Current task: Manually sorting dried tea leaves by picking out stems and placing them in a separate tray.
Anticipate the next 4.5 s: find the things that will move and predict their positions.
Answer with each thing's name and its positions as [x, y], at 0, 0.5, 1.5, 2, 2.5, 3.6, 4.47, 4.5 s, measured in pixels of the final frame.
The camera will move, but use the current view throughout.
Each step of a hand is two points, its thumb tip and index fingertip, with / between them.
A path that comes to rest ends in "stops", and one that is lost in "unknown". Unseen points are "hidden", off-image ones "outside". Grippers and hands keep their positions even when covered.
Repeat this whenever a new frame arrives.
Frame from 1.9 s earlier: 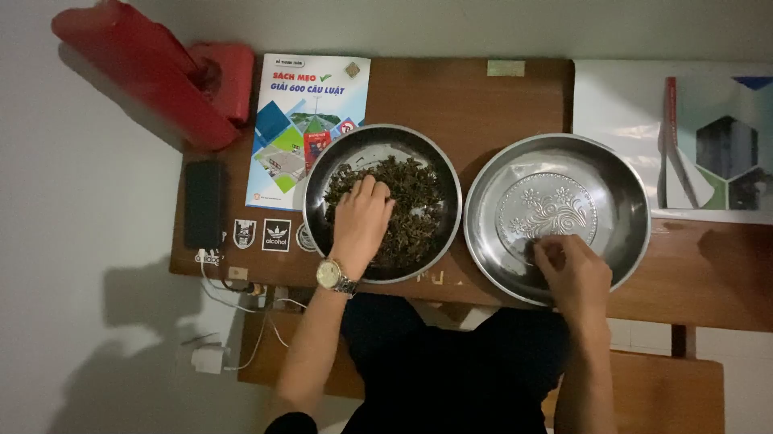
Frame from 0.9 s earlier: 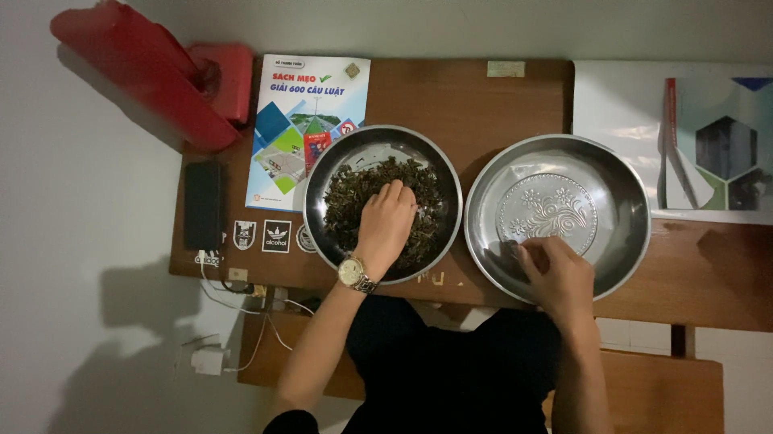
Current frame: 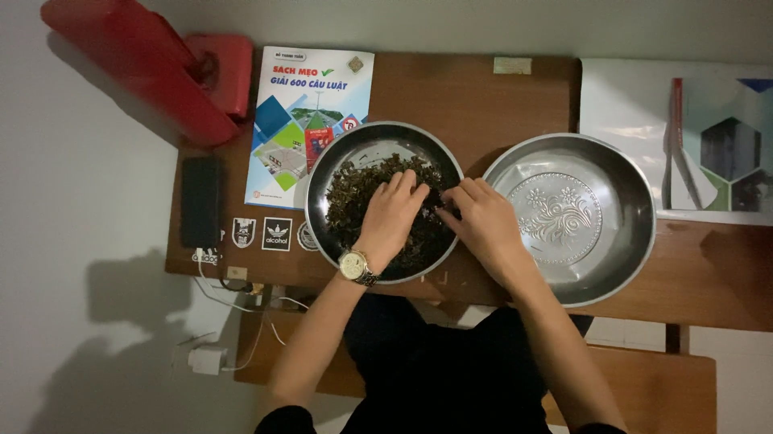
left hand: [395, 211]/[421, 196] [397, 210]/[420, 196] [399, 239]/[394, 241] [391, 255]/[389, 256] [386, 257]/[382, 258] [389, 164]/[382, 166] [384, 212]/[387, 208] [386, 214]/[389, 212]
right hand: [444, 211]/[448, 200] [446, 210]/[448, 201] [439, 205]/[438, 201] [434, 206]/[435, 196] [434, 205]/[437, 200] [438, 208]/[441, 204] [431, 220]/[432, 214] [430, 221]/[431, 214]

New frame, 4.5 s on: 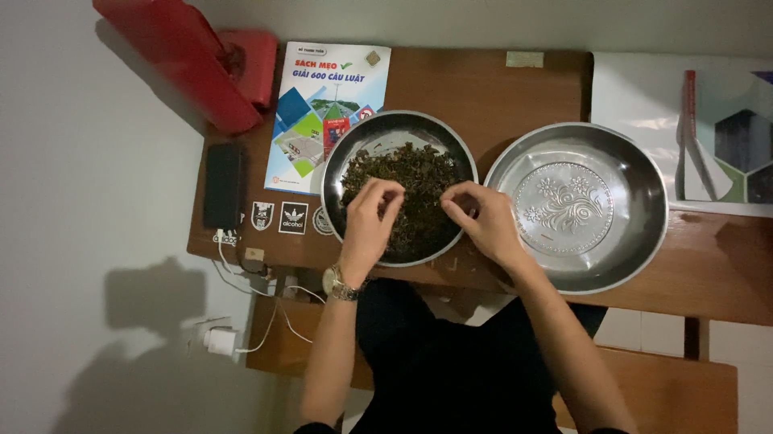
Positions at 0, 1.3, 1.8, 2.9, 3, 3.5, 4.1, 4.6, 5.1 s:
thin dried tea stem: [442, 198] [486, 225] hidden hidden hidden hidden hidden hidden hidden
thin dried tea stem: hidden hidden hidden hidden hidden hidden hidden [446, 246] [492, 234]
left hand: [399, 194]/[402, 192] [433, 211]/[431, 211] [405, 151]/[398, 148] [416, 172]/[414, 166] [415, 172]/[413, 166] [411, 168]/[407, 168] [401, 174]/[396, 181] [443, 246]/[440, 247] [427, 220]/[427, 216]
right hand: [442, 202]/[443, 196] [487, 231]/[492, 228] [550, 240]/[559, 233] [545, 249]/[553, 241] [544, 249]/[552, 241] [542, 247]/[550, 240] [531, 246]/[541, 236] [451, 243]/[454, 241] [498, 243]/[499, 238]

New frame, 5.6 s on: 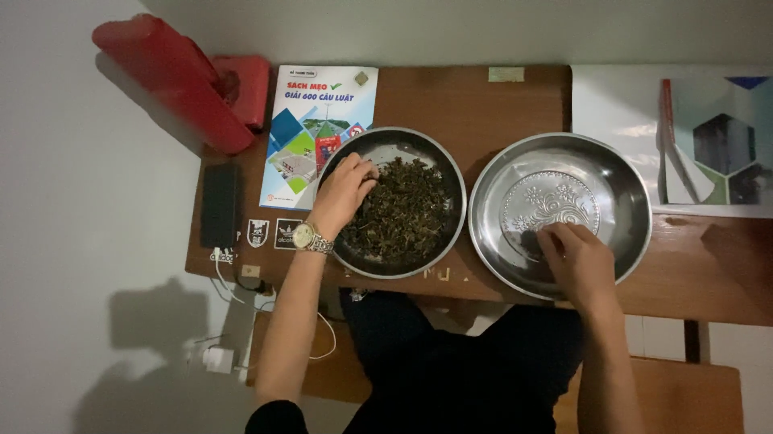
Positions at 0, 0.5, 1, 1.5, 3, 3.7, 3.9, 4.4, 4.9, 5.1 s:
thin dried tea stem: hidden hidden hidden hidden hidden [362, 228] [363, 230] [351, 243] [458, 278] [469, 279]
left hand: [376, 175]/[372, 169] [381, 178]/[374, 172] [379, 183]/[371, 183] [374, 183]/[366, 185] [383, 262]/[380, 259] [360, 231]/[354, 230] [361, 227]/[354, 228] [349, 244]/[346, 246] [452, 281]/[448, 286] [462, 280]/[457, 285]
right hand: [541, 236]/[542, 236] [535, 238]/[541, 240] [535, 235]/[545, 237] [513, 237]/[525, 232] [546, 245]/[558, 240] [547, 244]/[558, 242] [546, 245]/[556, 243] [524, 254]/[531, 248] [468, 280]/[472, 278] [477, 277]/[480, 276]

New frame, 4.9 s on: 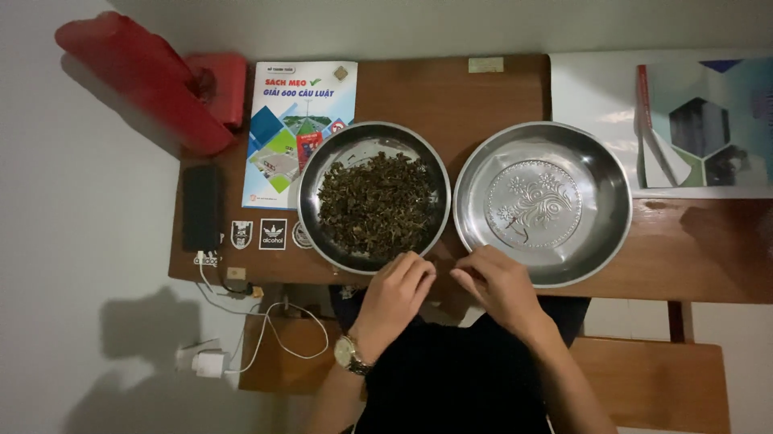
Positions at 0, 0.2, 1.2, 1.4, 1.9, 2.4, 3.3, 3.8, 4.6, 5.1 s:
thin dried tea stem: [441, 270] [453, 270] [526, 224] hidden hidden hidden hidden hidden hidden hidden
thin dried tea stem: hidden hidden hidden hidden hidden hidden [452, 214] [472, 252] [526, 248] [541, 253]
left hand: [435, 273]/[432, 279] [445, 272]/[440, 277] [406, 205]/[404, 203] [413, 201]/[410, 197] [396, 206]/[423, 188] [397, 207]/[428, 190] [443, 219]/[444, 218] [473, 260]/[476, 259] [237, 209]/[197, 197] [216, 217]/[173, 206]
right hand: [452, 271]/[456, 269] [460, 268]/[463, 267] [531, 230]/[539, 223] [528, 230]/[536, 224] [530, 231]/[535, 228] [527, 237]/[537, 230] [493, 238]/[498, 233] [472, 255]/[465, 258] [528, 251]/[527, 250] [541, 252]/[541, 251]

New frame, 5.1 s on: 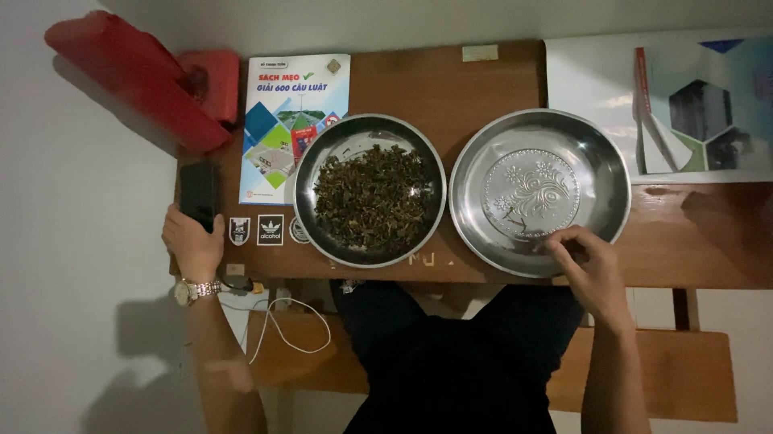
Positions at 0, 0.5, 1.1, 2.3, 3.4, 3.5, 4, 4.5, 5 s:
black smartphone: [198, 203] [201, 202] [255, 187] stops
thin dried tea stem: [542, 244] [547, 241] [543, 239] [543, 217] hidden hidden hidden hidden hidden
left hand: [217, 214]/[173, 205] [222, 217]/[177, 208] [274, 200]/[237, 187] [278, 218]/[254, 204] [367, 241]/[359, 242] [366, 242]/[358, 244] [375, 257]/[372, 262] [374, 264]/[374, 270] [375, 265]/[373, 269]
right hand: [543, 242]/[543, 241] [550, 241]/[549, 239] [542, 240]/[541, 239] [549, 217]/[559, 217] [541, 223]/[552, 222] [540, 221]/[552, 220] [453, 227]/[455, 216] [423, 225]/[430, 213] [419, 222]/[424, 211]

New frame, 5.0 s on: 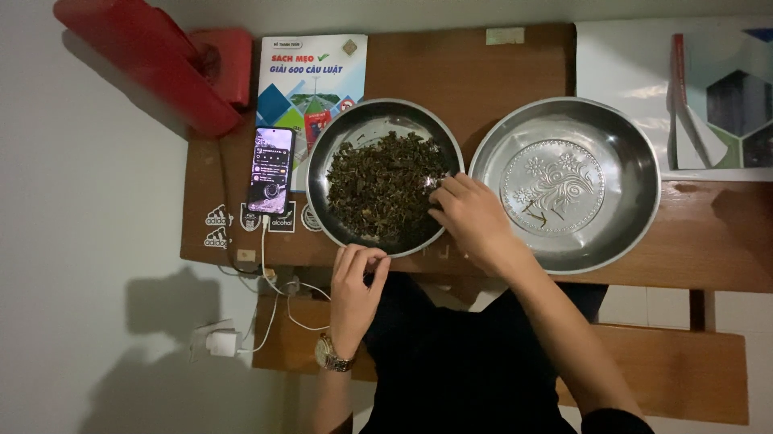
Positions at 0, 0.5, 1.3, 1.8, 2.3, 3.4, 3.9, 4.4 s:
thin dried tea stem: hidden hidden hidden hidden hidden [401, 201] [404, 204] [442, 217]
left hand: [386, 256]/[384, 260] [386, 258]/[383, 259] [387, 259]/[385, 261] [389, 260]/[385, 261] [390, 262]/[386, 262] [393, 198]/[396, 201] [397, 203]/[397, 210] [400, 213]/[400, 217]
right hand: [432, 212]/[437, 202] [413, 193]/[415, 190] [401, 192]/[405, 190] [403, 193]/[406, 188] [403, 195]/[406, 191] [411, 202]/[411, 200] [411, 207]/[410, 200] [448, 221]/[448, 219]

